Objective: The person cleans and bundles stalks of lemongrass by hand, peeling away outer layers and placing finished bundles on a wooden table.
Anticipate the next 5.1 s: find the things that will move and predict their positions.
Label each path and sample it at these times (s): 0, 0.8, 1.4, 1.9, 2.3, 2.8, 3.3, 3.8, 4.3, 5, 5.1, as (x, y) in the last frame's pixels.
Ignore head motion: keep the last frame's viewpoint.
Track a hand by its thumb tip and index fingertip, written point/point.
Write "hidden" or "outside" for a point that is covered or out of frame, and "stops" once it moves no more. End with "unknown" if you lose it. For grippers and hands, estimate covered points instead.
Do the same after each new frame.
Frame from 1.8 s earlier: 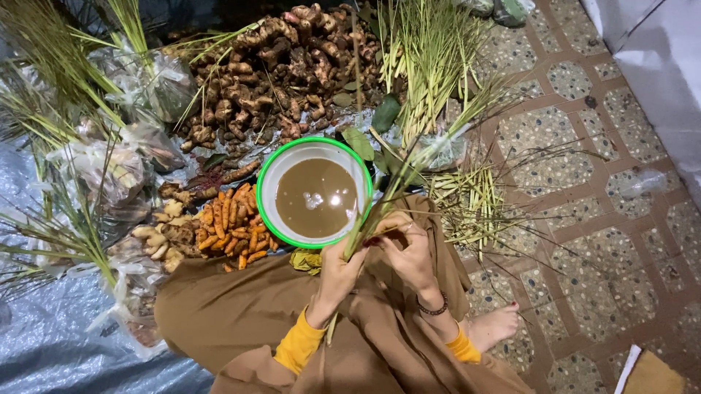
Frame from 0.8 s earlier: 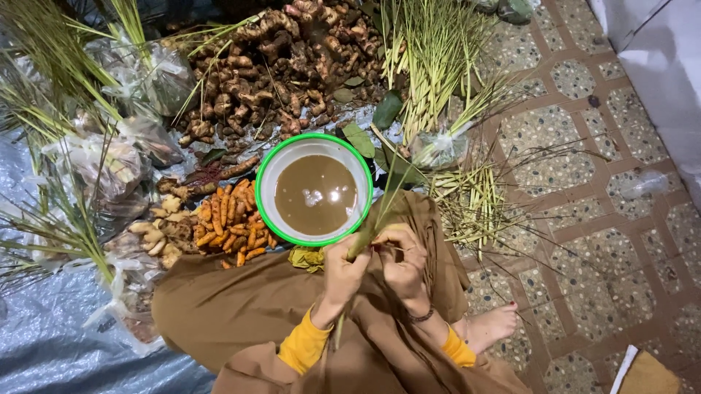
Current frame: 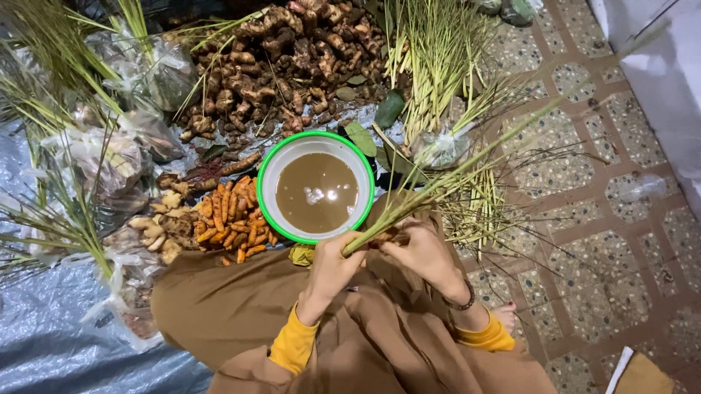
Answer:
bunch of lemongrass stalks: (403, 209) (405, 206) (362, 206) (370, 205) (360, 206) (375, 209) (365, 203) (367, 196) (347, 213) (340, 206) (346, 206)
left hand: (365, 249)/(369, 249) (368, 246)/(368, 249) (371, 238)/(364, 261) (371, 240)/(376, 258) (371, 242)/(380, 243) (379, 247)/(385, 254) (347, 233)/(366, 231) (351, 231)/(368, 234) (354, 237)/(365, 218) (351, 236)/(357, 234) (356, 234)/(361, 234)
right hand: (379, 250)/(393, 251) (378, 243)/(382, 240) (384, 233)/(372, 230) (396, 225)/(390, 226) (452, 204)/(442, 195) (391, 224)/(388, 214) (389, 226)/(389, 217) (358, 228)/(363, 222) (358, 224)/(368, 214) (366, 227)/(375, 220) (364, 229)/(375, 220)

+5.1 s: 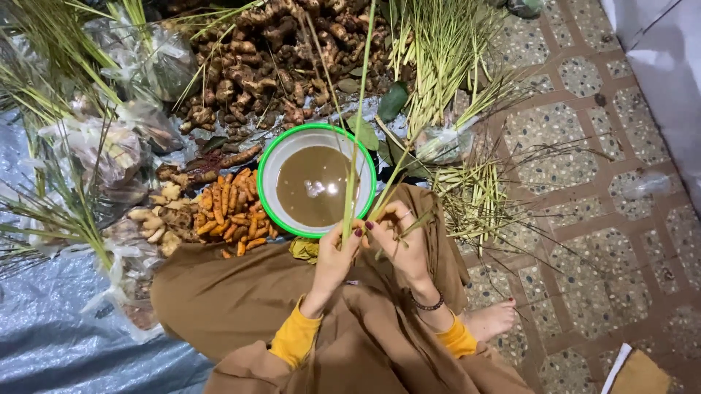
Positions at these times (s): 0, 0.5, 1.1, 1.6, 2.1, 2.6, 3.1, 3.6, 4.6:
bunch of lemongrass stalks: (350, 199) (338, 197) (340, 197) (355, 200) (348, 199) (344, 198) (354, 201) (355, 201) (371, 202)
left hand: (360, 228)/(365, 227) (356, 227)/(355, 226) (357, 227)/(356, 227) (356, 228)/(356, 224) (351, 230)/(352, 233) (354, 231)/(353, 231) (357, 230)/(348, 243) (358, 232)/(352, 242) (367, 231)/(358, 247)
right hand: (368, 222)/(379, 214) (384, 213)/(401, 197) (368, 220)/(365, 217) (370, 222)/(368, 220) (366, 226)/(358, 223) (367, 225)/(362, 222) (370, 224)/(361, 221) (371, 223)/(364, 219) (380, 228)/(378, 226)

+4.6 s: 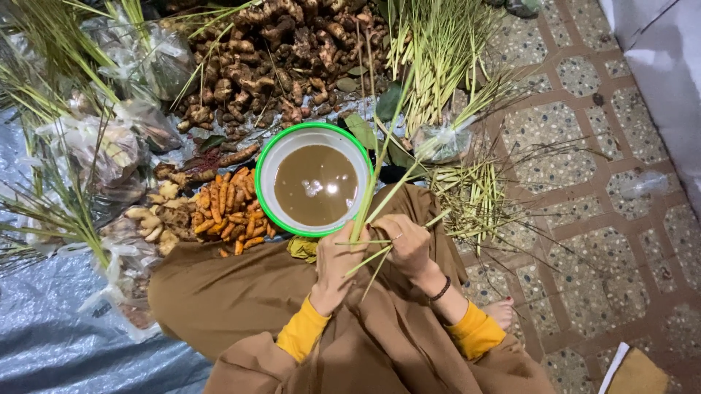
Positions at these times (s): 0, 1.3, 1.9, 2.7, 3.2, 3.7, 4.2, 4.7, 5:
bunch of lemongrass stalks: (367, 199) (357, 205) (367, 207) (347, 201) (371, 191) (356, 191) (375, 189) (377, 190) (383, 188)
left hand: (364, 228)/(354, 244) (375, 236)/(385, 238) (375, 240)/(390, 244) (343, 222)/(362, 244) (355, 228)/(361, 225) (346, 221)/(350, 218) (357, 230)/(362, 220) (361, 233)/(368, 219) (364, 232)/(365, 231)
right hand: (377, 225)/(375, 224) (433, 199)/(432, 196) (418, 211)/(414, 199) (401, 200)/(384, 208) (363, 204)/(369, 200) (372, 204)/(372, 211) (366, 215)/(376, 208) (364, 214)/(369, 207) (363, 218)/(376, 213)

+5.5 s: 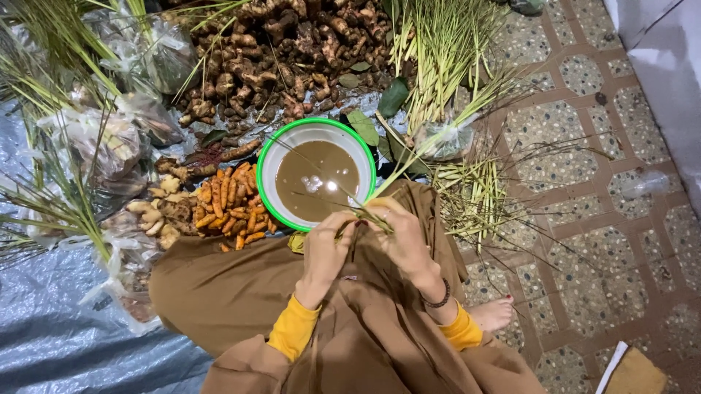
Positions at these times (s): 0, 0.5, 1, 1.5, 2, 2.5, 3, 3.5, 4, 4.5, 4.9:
bunch of lemongrass stalks: (387, 186) (374, 195) (380, 202) (384, 211) (389, 225) (396, 224) (397, 229) (412, 238) (407, 260) (414, 244) (430, 238)
left hand: (352, 224)/(357, 220) (352, 224)/(351, 227) (353, 229)/(351, 231) (356, 234)/(359, 236) (366, 235)/(370, 240) (371, 242)/(374, 246) (380, 239)/(382, 240) (371, 253)/(373, 254) (356, 283)/(358, 286) (344, 274)/(351, 265) (306, 274)/(320, 265)
right hand: (368, 218)/(361, 215) (370, 225)/(355, 220) (350, 232)/(352, 226) (358, 235)/(362, 231) (367, 239)/(370, 233) (371, 241)/(374, 241) (378, 236)/(381, 232) (370, 257)/(372, 244) (371, 283)/(363, 276) (438, 201)/(432, 192) (507, 190)/(507, 190)

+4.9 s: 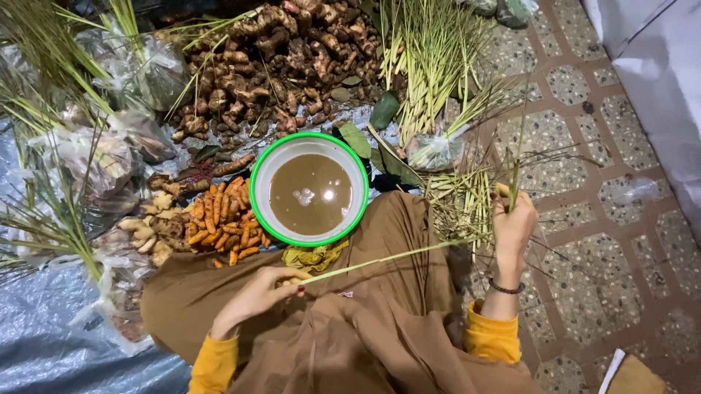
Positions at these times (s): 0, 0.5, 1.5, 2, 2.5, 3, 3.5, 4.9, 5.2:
bunch of lemongrass stalks: (422, 250) (329, 182) (384, 208) (365, 223) (378, 218) (352, 220) (342, 205) (341, 208) (346, 211)
left hand: (298, 289)/(312, 278) (316, 249)/(317, 234) (377, 262)/(383, 261) (367, 268)/(371, 258) (378, 287)/(379, 286) (365, 260)/(367, 258) (352, 229)/(359, 233) (352, 239)/(348, 237) (350, 239)/(349, 243)
right hand: (497, 199)/(496, 199) (481, 192)/(467, 185) (385, 202)/(382, 187) (369, 214)/(358, 206) (383, 211)/(381, 209) (377, 216)/(383, 195) (370, 213)/(375, 198) (362, 226)/(357, 223) (360, 230)/(356, 225)

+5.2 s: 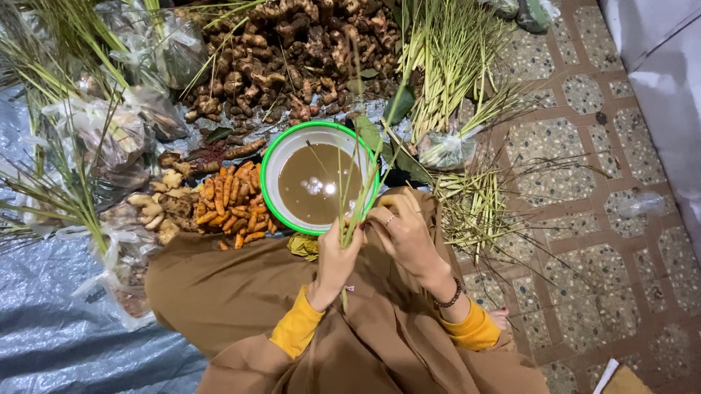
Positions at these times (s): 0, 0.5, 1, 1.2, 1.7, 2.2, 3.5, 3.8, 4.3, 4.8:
bunch of lemongrass stalks: (359, 201) (362, 201) (359, 203) (356, 200) (377, 198) (335, 189) (346, 191) (348, 195) (349, 197) (342, 195)
left hand: (361, 230)/(360, 234) (358, 228)/(354, 236) (359, 233)/(356, 242) (360, 231)/(360, 238) (375, 231)/(374, 239) (347, 220)/(354, 226) (360, 226)/(361, 221) (359, 228)/(362, 224) (358, 226)/(361, 228) (355, 227)/(353, 231)
right hand: (372, 221)/(370, 216) (370, 222)/(369, 222) (373, 226)/(366, 229) (373, 224)/(370, 227) (388, 229)/(387, 229) (492, 202)/(492, 199) (366, 222)/(368, 220) (367, 224)/(367, 222) stops

